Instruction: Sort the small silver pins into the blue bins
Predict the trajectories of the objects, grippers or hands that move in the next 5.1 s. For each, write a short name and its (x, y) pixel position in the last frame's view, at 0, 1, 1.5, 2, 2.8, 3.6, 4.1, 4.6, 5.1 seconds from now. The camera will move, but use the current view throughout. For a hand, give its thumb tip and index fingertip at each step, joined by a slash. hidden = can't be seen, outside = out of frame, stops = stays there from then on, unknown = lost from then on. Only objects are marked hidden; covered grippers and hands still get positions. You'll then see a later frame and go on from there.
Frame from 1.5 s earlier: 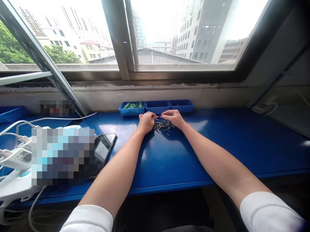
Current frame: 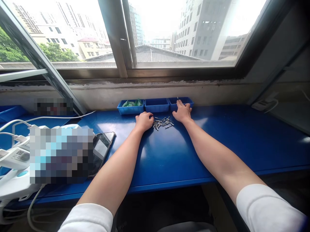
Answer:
small silver pin: hidden hidden (159, 114) (158, 113) (178, 100) hidden hidden hidden hidden
left hand: (153, 117)/(154, 117) (153, 116)/(154, 117) (155, 114)/(156, 116) (155, 113)/(156, 115) (165, 128)/(159, 116) (161, 121)/(157, 115) (159, 119)/(158, 119) (159, 119)/(158, 120) (158, 120)/(160, 121)
right hand: (174, 112)/(177, 101) (160, 118)/(161, 121) (161, 114)/(161, 116) (162, 115)/(159, 112) (172, 111)/(177, 100) (172, 111)/(174, 103) (164, 118)/(164, 119) (162, 118)/(162, 120) (163, 114)/(163, 117)

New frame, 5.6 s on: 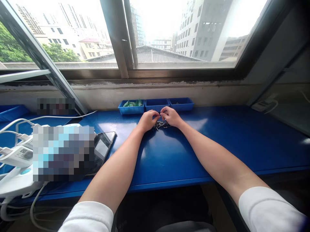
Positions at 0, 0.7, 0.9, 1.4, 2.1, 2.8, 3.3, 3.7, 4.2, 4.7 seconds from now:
small silver pin: (160, 115) (164, 108) (171, 101) (178, 100) (176, 101) hidden hidden hidden hidden hidden
left hand: (159, 117)/(160, 117) (153, 114)/(154, 112) (150, 114)/(151, 112) (153, 117)/(153, 116) (153, 118)/(153, 116) (154, 118)/(153, 116) (165, 131)/(160, 116) (169, 128)/(162, 117) (171, 127)/(164, 116) (164, 117)/(160, 110)
right hand: (161, 114)/(160, 113) (166, 110)/(164, 109) (172, 109)/(172, 102) (174, 110)/(178, 100) (174, 109)/(178, 98) (166, 104)/(166, 98) (169, 118)/(171, 118) (163, 114)/(164, 117) (160, 109)/(162, 114) (162, 109)/(163, 110)

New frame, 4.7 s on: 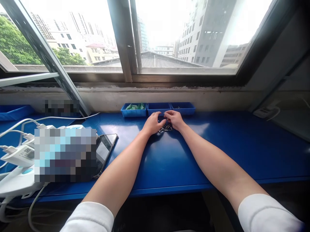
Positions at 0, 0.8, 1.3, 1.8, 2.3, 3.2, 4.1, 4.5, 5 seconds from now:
small silver pin: (164, 115) (160, 117) (165, 113) (167, 114) (162, 118) (169, 106) hidden hidden hidden
left hand: (166, 121)/(162, 113) (159, 117)/(161, 117) (153, 115)/(155, 116) (151, 117)/(152, 118) (161, 120)/(162, 118) (150, 120)/(152, 118) (153, 120)/(155, 121) stops
right hand: (164, 113)/(165, 114) (164, 117)/(162, 116) (169, 113)/(167, 113) (171, 114)/(168, 113) (169, 119)/(163, 118) (169, 119)/(169, 107) (163, 121)/(164, 122) stops

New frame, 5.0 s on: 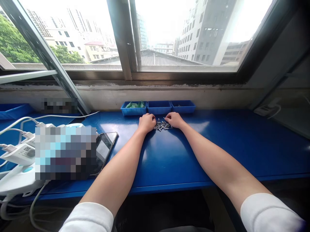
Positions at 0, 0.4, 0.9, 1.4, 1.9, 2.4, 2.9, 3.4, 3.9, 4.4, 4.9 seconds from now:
small silver pin: (164, 118) (162, 116) (162, 116) (166, 105) (169, 102) (175, 102) hidden hidden hidden hidden hidden
left hand: (154, 119)/(155, 119) (161, 117)/(161, 115) (159, 116)/(160, 118) (153, 115)/(155, 115) (152, 117)/(155, 117) (153, 118)/(155, 118) (154, 118)/(155, 119) (157, 118)/(157, 118) (168, 130)/(163, 120) (168, 129)/(163, 121) (166, 122)/(165, 113)
right hand: (166, 118)/(165, 120) (164, 115)/(164, 117) (166, 115)/(165, 116) (167, 114)/(166, 107) (165, 115)/(168, 105) (171, 115)/(175, 105) (172, 115)/(176, 105) (172, 114)/(172, 110) (165, 120)/(165, 122) (165, 120)/(165, 121) (162, 115)/(165, 115)

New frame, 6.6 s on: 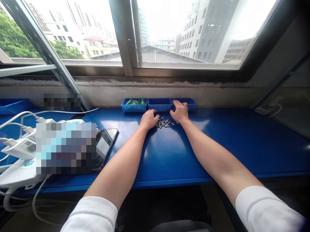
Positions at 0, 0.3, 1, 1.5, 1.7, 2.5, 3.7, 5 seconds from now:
small silver pin: hidden hidden hidden (165, 116) (167, 116) (162, 113) (169, 100) hidden
left hand: (158, 115)/(157, 112) (159, 116)/(158, 113) (156, 117)/(160, 117) (157, 117)/(160, 117) (158, 116)/(160, 117) (160, 114)/(162, 116) (160, 114)/(159, 113) (163, 126)/(156, 115)
right hand: (172, 110)/(173, 101) (168, 114)/(170, 102) (165, 116)/(163, 119) (166, 116)/(167, 117) (167, 116)/(168, 118) (163, 111)/(164, 113) (164, 114)/(167, 102) (166, 118)/(168, 120)

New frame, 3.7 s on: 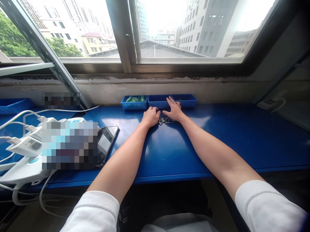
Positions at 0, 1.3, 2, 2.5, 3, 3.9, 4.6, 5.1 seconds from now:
left hand: (160, 111)/(159, 110) (163, 123)/(156, 112) (169, 120)/(164, 112) (162, 109)/(163, 111) (158, 109)/(161, 112) (159, 112)/(158, 111) (167, 121)/(164, 114) (167, 119)/(166, 114)
right hand: (164, 111)/(166, 99) (166, 115)/(168, 116) (164, 109)/(166, 109) (165, 104)/(169, 111) (165, 107)/(164, 109) (176, 108)/(181, 98) (164, 114)/(163, 115) (164, 115)/(165, 115)

